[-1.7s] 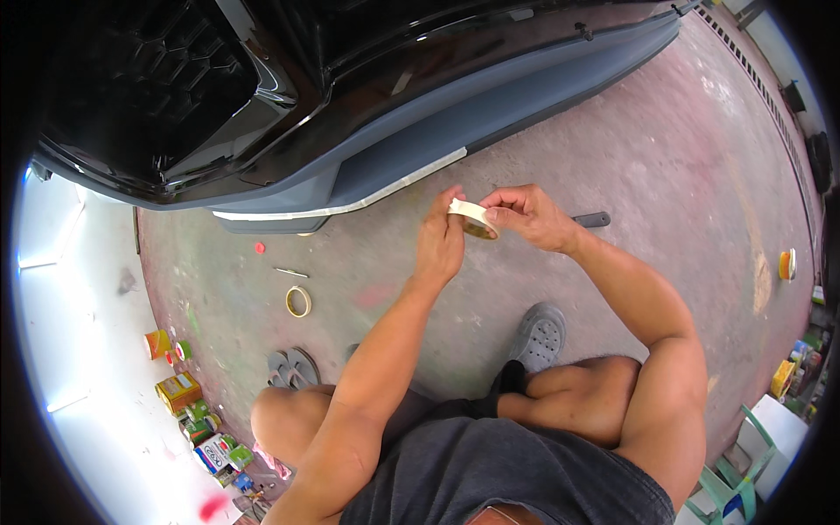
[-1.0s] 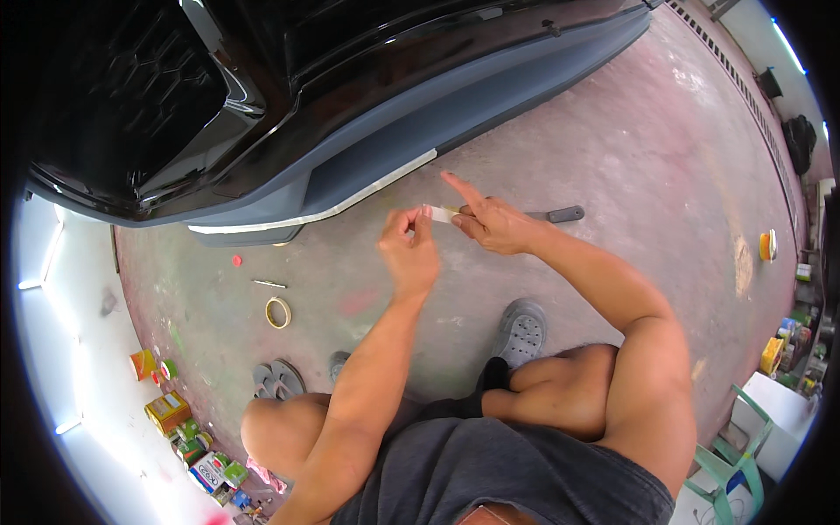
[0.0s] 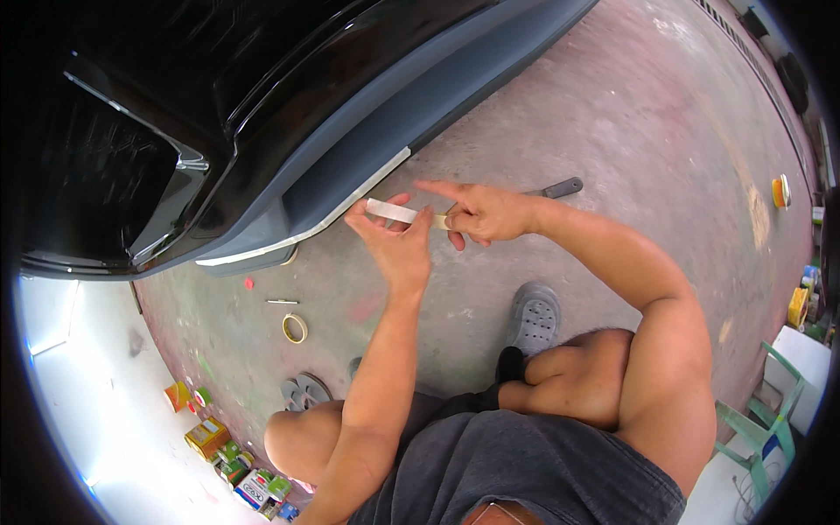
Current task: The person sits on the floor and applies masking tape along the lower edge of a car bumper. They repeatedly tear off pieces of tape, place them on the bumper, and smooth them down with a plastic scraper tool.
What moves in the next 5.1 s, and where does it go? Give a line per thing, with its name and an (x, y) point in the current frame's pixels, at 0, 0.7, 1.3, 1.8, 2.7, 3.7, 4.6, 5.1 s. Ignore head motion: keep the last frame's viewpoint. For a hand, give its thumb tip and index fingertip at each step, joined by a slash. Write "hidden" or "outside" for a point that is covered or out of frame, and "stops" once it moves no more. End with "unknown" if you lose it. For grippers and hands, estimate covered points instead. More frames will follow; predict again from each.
masking tape roll: (449, 222) (470, 193) (485, 173) (475, 167) (469, 152) (484, 122) (495, 117) (496, 111)
strip of masking tape: (392, 211) (389, 208) (404, 192) (419, 183) (417, 177) (420, 155) (439, 155) (433, 145)
left hand: (430, 212)/(375, 201) (419, 208)/(375, 198) (412, 201)/(376, 190) (427, 193)/(398, 181) (403, 192)/(393, 182) (402, 169)/(398, 170) (414, 170)/(418, 169) (408, 165)/(408, 166)
right hand: (454, 224)/(422, 185) (438, 213)/(439, 220) (462, 175)/(455, 170) (449, 172)/(450, 177) (437, 166)/(440, 174) (444, 144)/(450, 146) (454, 150)/(459, 147) (455, 137)/(460, 137)

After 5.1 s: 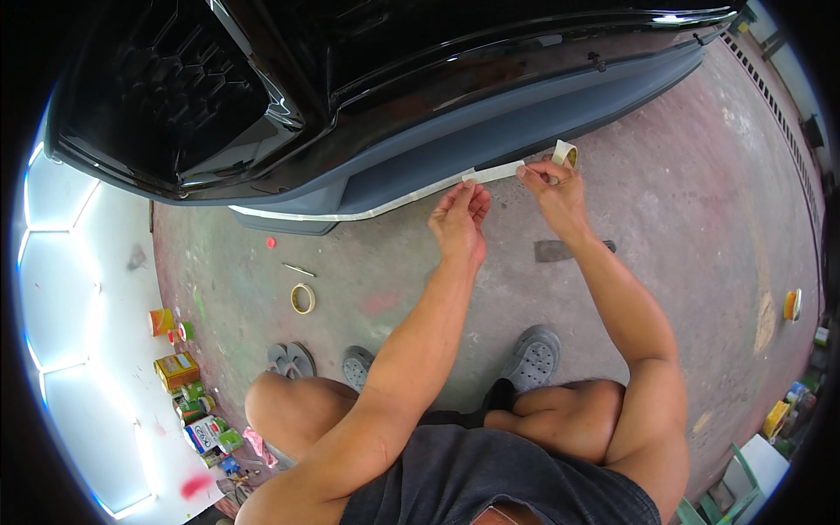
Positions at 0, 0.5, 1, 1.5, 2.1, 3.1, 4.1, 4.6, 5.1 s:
right hand: (521, 172)/(525, 173) (518, 160)/(518, 167) (516, 160)/(516, 166) (513, 160)/(514, 164) (516, 158)/(515, 162) (519, 153)/(519, 159) stops

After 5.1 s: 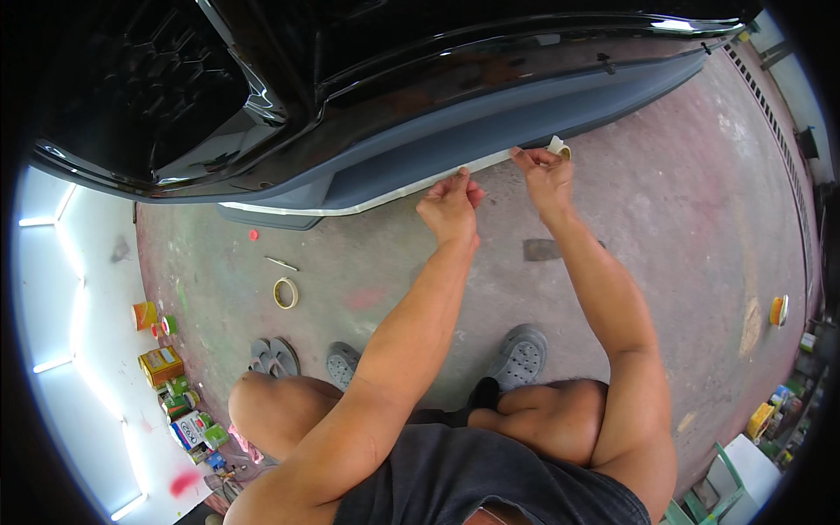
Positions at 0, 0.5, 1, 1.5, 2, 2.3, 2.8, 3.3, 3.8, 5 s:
masking tape roll: (559, 151) (547, 161) (570, 163) (551, 167) (649, 223) (616, 269) (630, 254) (582, 234) (628, 189) (542, 148)
scraper with black handle: (556, 249) (556, 249) (556, 249) (556, 249) (556, 249) (556, 249) (556, 249) (558, 250) (601, 209) (512, 182)
left hand: (465, 168)/(467, 178) (474, 218)/(480, 175) (451, 216)/(466, 176) (443, 228)/(463, 191) (468, 242)/(481, 204) (482, 233)/(489, 206) (467, 216)/(469, 182) (526, 213)/(536, 165) (486, 213)/(465, 177) (477, 223)/(443, 186)
right hand: (516, 149)/(519, 161) (518, 186)/(509, 158) (541, 187)/(529, 155) (528, 195)/(508, 165) (620, 255)/(614, 202) (612, 276)/(607, 245) (630, 262)/(611, 244) (571, 262)/(564, 242) (609, 232)/(597, 203) (524, 196)/(507, 174)

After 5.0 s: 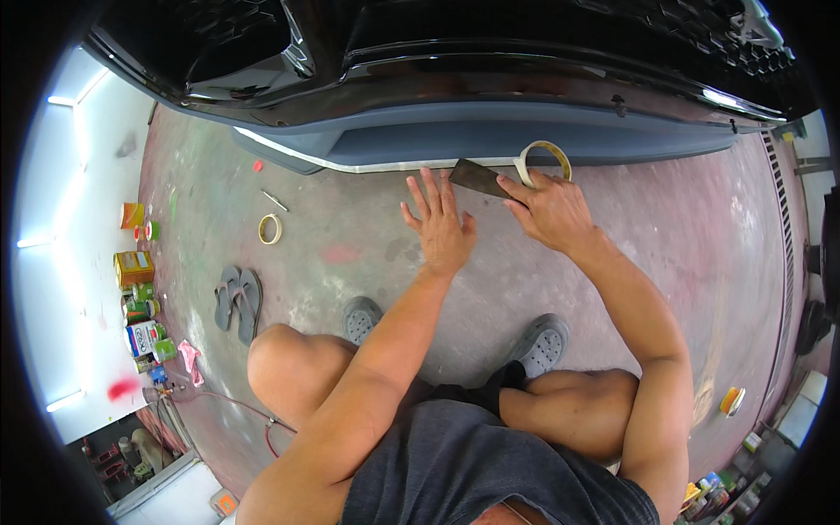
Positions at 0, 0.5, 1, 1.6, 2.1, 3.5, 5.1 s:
masking tape roll: (543, 165) (588, 160) (602, 226) (564, 227) (571, 221) (567, 242) (561, 234)
scraper with black handle: (503, 186) (547, 181) (578, 242) (591, 258) stops
left hand: (463, 217)/(442, 173) (475, 213)/(462, 167) (499, 209)/(505, 163) (547, 231)/(546, 211) (554, 230)/(551, 221) (540, 211)/(505, 186) (529, 219)/(494, 189)
right hand: (512, 204)/(504, 179) (555, 199)/(548, 176) (579, 260)/(574, 236) (569, 253)/(578, 202) (566, 247)/(573, 198) (568, 238)/(559, 192) (550, 228)/(544, 221)

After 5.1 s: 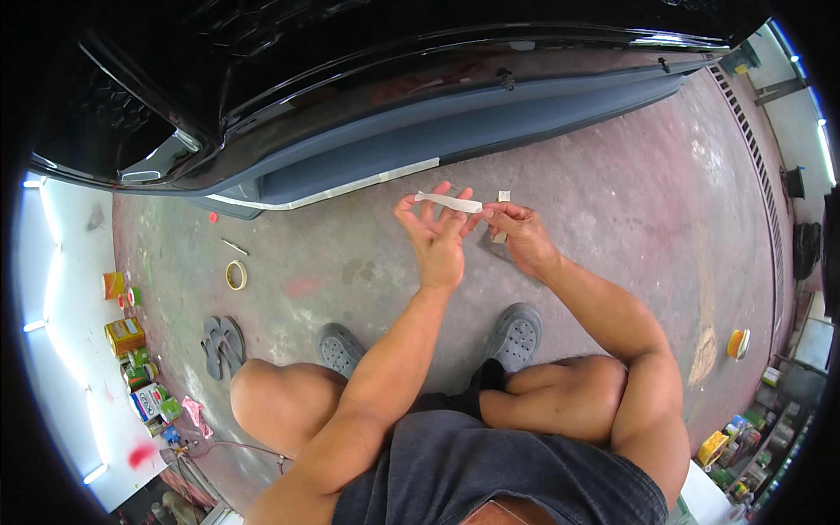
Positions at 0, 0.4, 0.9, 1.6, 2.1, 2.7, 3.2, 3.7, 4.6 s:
masking tape roll: (503, 218) (503, 208) (507, 204) (517, 158) stops
strip of masking tape: (449, 202) (452, 198) (457, 187) (460, 159) stops
left hand: (460, 212)/(419, 190) (459, 221)/(425, 185) (437, 186)/(426, 182) (427, 166)/(431, 166) (427, 166)/(429, 166) (425, 163)/(428, 169) (429, 166)/(435, 169) (428, 162)/(433, 169) (424, 159)/(429, 167)
right hand: (490, 215)/(482, 209) (482, 210)/(477, 202) (489, 198)/(486, 197) (491, 153)/(512, 142) stops

